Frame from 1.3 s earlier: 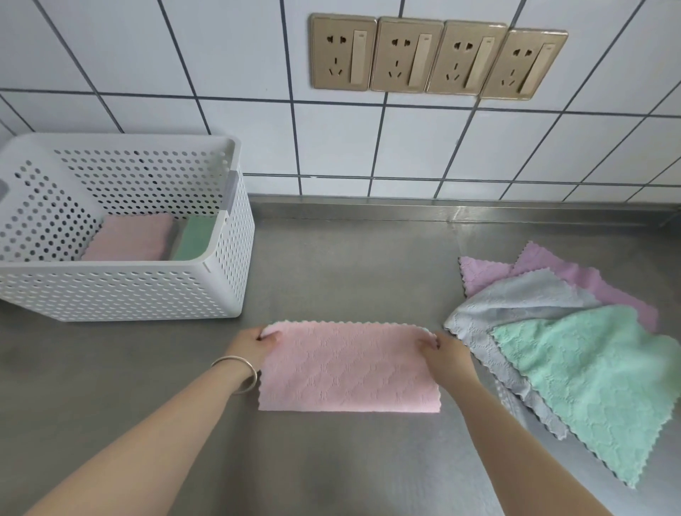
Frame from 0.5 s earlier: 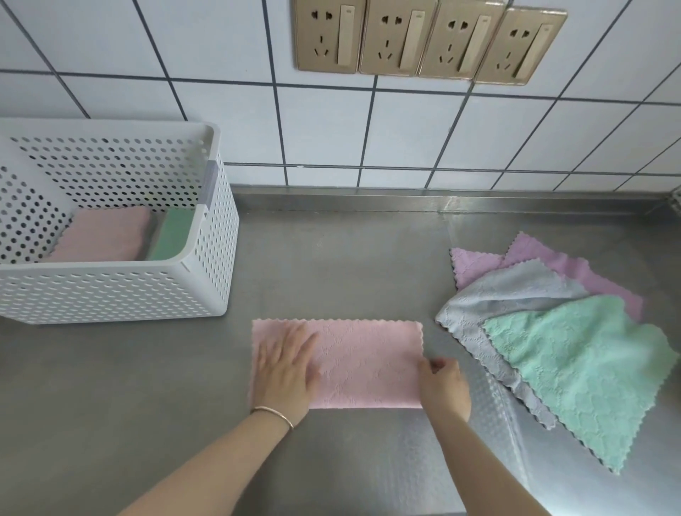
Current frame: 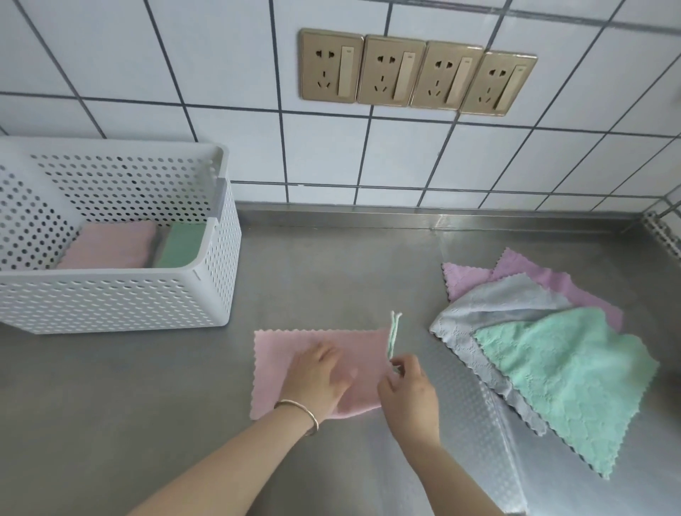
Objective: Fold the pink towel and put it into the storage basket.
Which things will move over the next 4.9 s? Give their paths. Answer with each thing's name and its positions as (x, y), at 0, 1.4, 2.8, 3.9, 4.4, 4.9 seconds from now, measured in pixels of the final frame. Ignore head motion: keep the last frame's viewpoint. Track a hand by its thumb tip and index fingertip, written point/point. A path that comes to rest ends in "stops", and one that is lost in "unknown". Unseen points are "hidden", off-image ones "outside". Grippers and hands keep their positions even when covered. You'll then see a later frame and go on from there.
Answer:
pink and green towel: (346, 362) (296, 370) outside (107, 248) (120, 255) (105, 244)
left hand: (351, 363)/(342, 342) (258, 351)/(259, 359) outside (66, 230)/(78, 219) (105, 280)/(112, 228) (150, 178)/(166, 173)
right hand: (391, 379)/(394, 365) (319, 426)/(304, 385) (138, 121)/(126, 125) (146, 238)/(161, 234) (119, 281)/(131, 234) (134, 188)/(149, 183)

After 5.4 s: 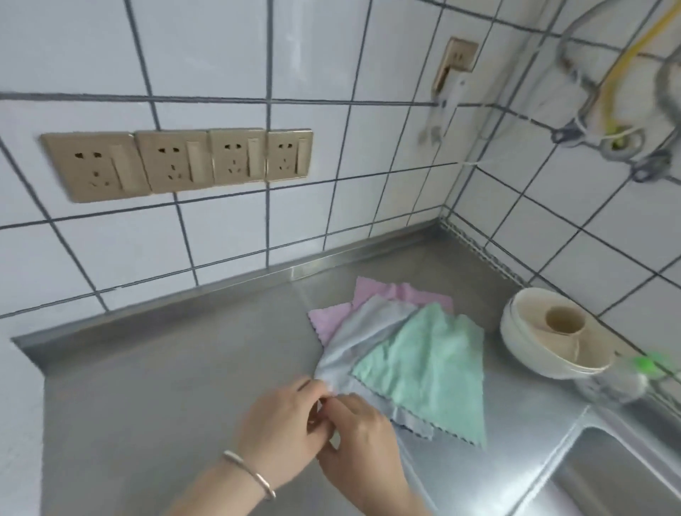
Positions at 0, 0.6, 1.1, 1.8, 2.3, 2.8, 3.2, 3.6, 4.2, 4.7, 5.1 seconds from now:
pink and green towel: (431, 367) (417, 366) (415, 358) (415, 319) (247, 296) (229, 460) (234, 467) (236, 454) (230, 453) (232, 454) (226, 460)
left hand: (330, 423)/(334, 397) (398, 412)/(398, 398) (414, 429)/(430, 404) (352, 294)/(358, 289) (87, 290)/(120, 278) outside (124, 498)/(126, 488) (119, 430)/(129, 438) (171, 470)/(176, 458) outside outside
right hand: (323, 434)/(317, 423) (444, 455)/(441, 426) (469, 420)/(463, 413) (504, 284)/(503, 287) (356, 255)/(350, 253) (353, 507)/(328, 480) (288, 400)/(291, 408) (291, 367)/(287, 378) (264, 429)/(259, 409) outside (357, 494)/(337, 485)

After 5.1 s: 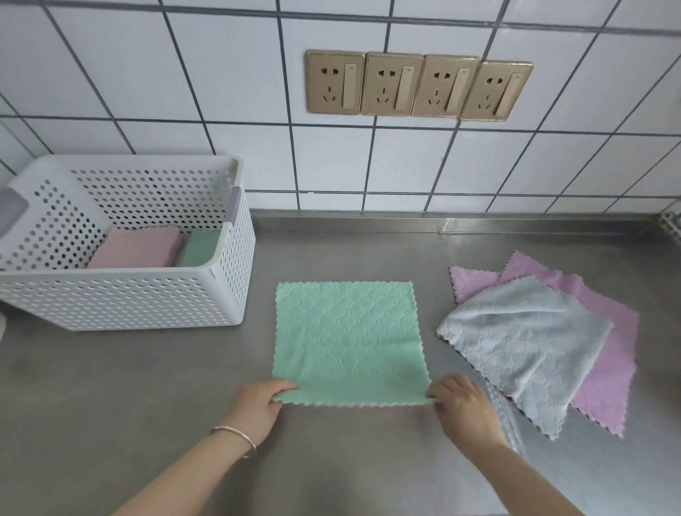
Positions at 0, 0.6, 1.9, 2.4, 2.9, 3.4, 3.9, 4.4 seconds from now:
pink and green towel: (349, 346) (344, 406) (347, 374) (347, 375) (339, 375) (315, 366) (312, 378) (301, 374)
left hand: (276, 398)/(302, 391) (262, 416)/(250, 426) (316, 382)/(317, 353) (339, 405)/(329, 369) (373, 394)/(368, 354) (302, 356)/(302, 367) (282, 366)/(282, 367) (265, 358)/(265, 360)
right hand: (447, 432)/(432, 413) (441, 416)/(450, 424) (427, 374)/(444, 364) (423, 394)/(434, 386) (409, 392)/(410, 381) (316, 404)/(309, 380) (337, 424)/(318, 385) (328, 421)/(309, 385)

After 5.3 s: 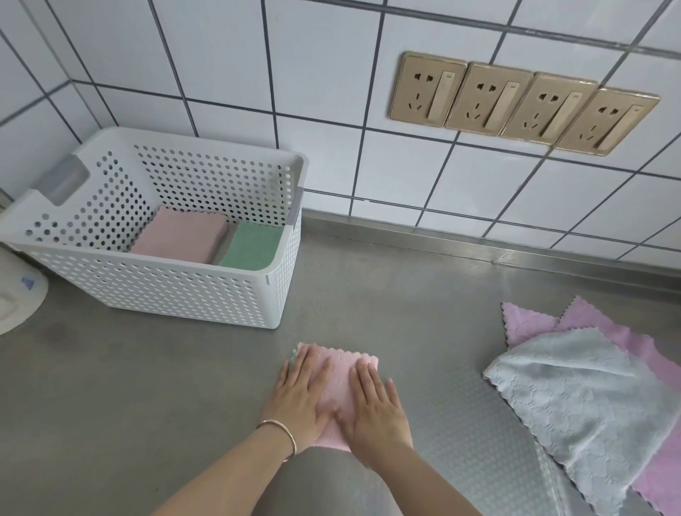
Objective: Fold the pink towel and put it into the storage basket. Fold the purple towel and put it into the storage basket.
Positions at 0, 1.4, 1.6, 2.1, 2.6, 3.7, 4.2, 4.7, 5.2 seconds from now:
pink and green towel: (335, 394) (140, 142) (167, 195) (189, 245) (187, 242) hidden hidden hidden (191, 234)
purple and grey towel: (585, 402) hidden hidden hidden hidden (585, 395) (584, 389) (635, 341) (468, 268)
left hand: (328, 408)/(322, 362) (105, 122)/(109, 124) (131, 176)/(136, 181) (154, 218)/(153, 222) (157, 207)/(159, 210) (524, 446)/(533, 433) (547, 465)/(561, 436) (525, 276)/(519, 272) (366, 241)/(395, 246)
right hand: (338, 398)/(354, 389) (171, 138)/(173, 149) (191, 191)/(191, 191) (209, 241)/(218, 245) (220, 236)/(226, 240) (544, 509)/(553, 486) (604, 475)/(586, 462) outside (592, 307)/(570, 296)

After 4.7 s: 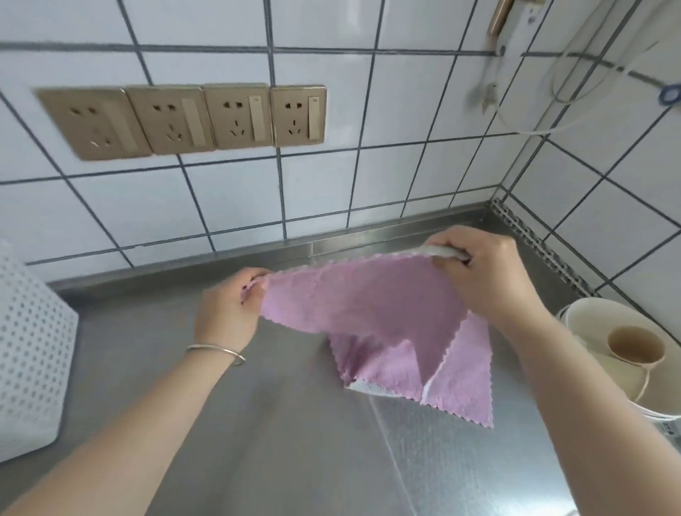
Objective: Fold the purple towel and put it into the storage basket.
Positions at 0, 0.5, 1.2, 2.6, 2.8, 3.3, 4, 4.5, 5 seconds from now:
purple and grey towel: (367, 298) (165, 304) (208, 438) (207, 429) (209, 430) (204, 426) (210, 431) (219, 413) (223, 411)
left hand: (265, 277)/(269, 273) outside/(21, 327) (88, 470)/(97, 460) (155, 495)/(125, 445) outside/(174, 499) outside (110, 428)/(108, 448) (131, 393)/(129, 389) (209, 441)/(211, 404)
right hand: (436, 253)/(422, 250) (295, 293)/(279, 289) (281, 395)/(281, 390) outside/(267, 464) outside/(263, 483) (314, 456)/(297, 450) (299, 387)/(306, 397) (297, 370)/(302, 374) (296, 403)/(310, 416)

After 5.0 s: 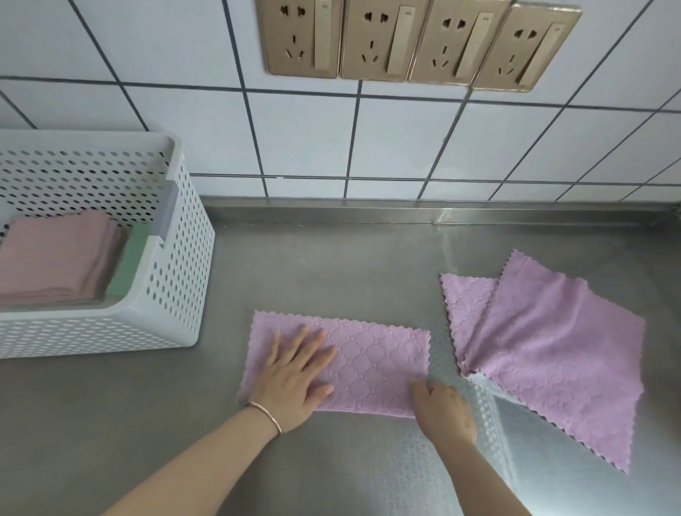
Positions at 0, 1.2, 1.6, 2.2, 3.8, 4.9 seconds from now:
purple and grey towel: (340, 364) (295, 359) (291, 361) (305, 395) (47, 250) outside
left hand: (326, 387)/(327, 352) (265, 335)/(265, 354) (259, 346)/(251, 330) (279, 386)/(271, 376) (6, 239)/(10, 243) (149, 238)/(160, 203)
right hand: (414, 380)/(420, 394) (327, 419)/(317, 348) (320, 413)/(307, 354) (335, 380)/(337, 389) (95, 237)/(112, 243) (148, 206)/(153, 201)

